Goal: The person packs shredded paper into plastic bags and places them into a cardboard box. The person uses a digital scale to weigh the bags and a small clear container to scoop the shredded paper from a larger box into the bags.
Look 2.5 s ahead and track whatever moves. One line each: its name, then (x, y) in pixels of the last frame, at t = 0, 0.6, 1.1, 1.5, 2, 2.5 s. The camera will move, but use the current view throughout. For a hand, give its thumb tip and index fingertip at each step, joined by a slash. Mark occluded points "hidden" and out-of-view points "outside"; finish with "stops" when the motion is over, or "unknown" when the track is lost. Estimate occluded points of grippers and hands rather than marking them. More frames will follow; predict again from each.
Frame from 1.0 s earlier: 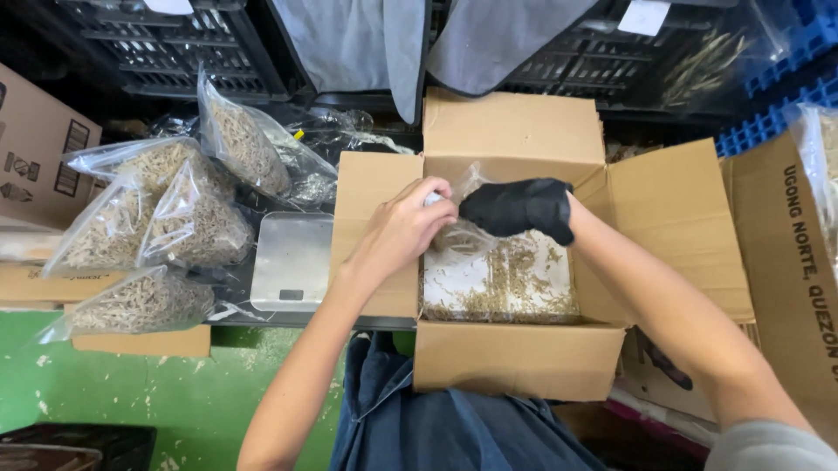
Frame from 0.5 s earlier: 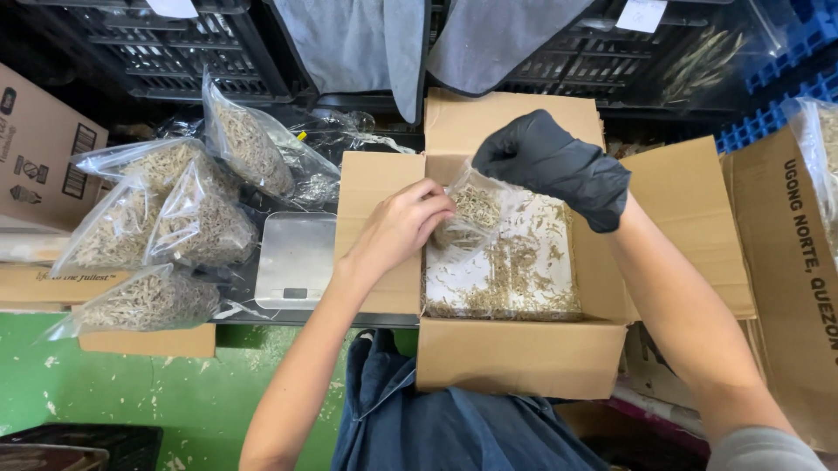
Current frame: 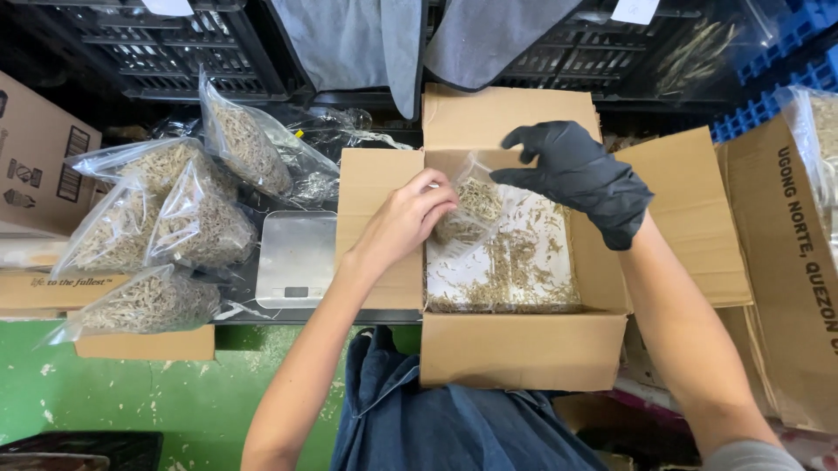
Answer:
open clear plastic bag of shredded paper: (469, 209) (390, 139) (274, 227) (246, 235) stops
left hand: (454, 206)/(455, 208) (333, 186)/(337, 183) (228, 243)/(233, 248) (208, 248)/(204, 241) (232, 277)/(242, 273) (442, 347)/(443, 284)
right hand: (500, 176)/(506, 153) (431, 35)/(464, 64) (284, 174)/(284, 176) (217, 205)/(234, 198) (313, 163)/(329, 189) (529, 240)/(540, 245)

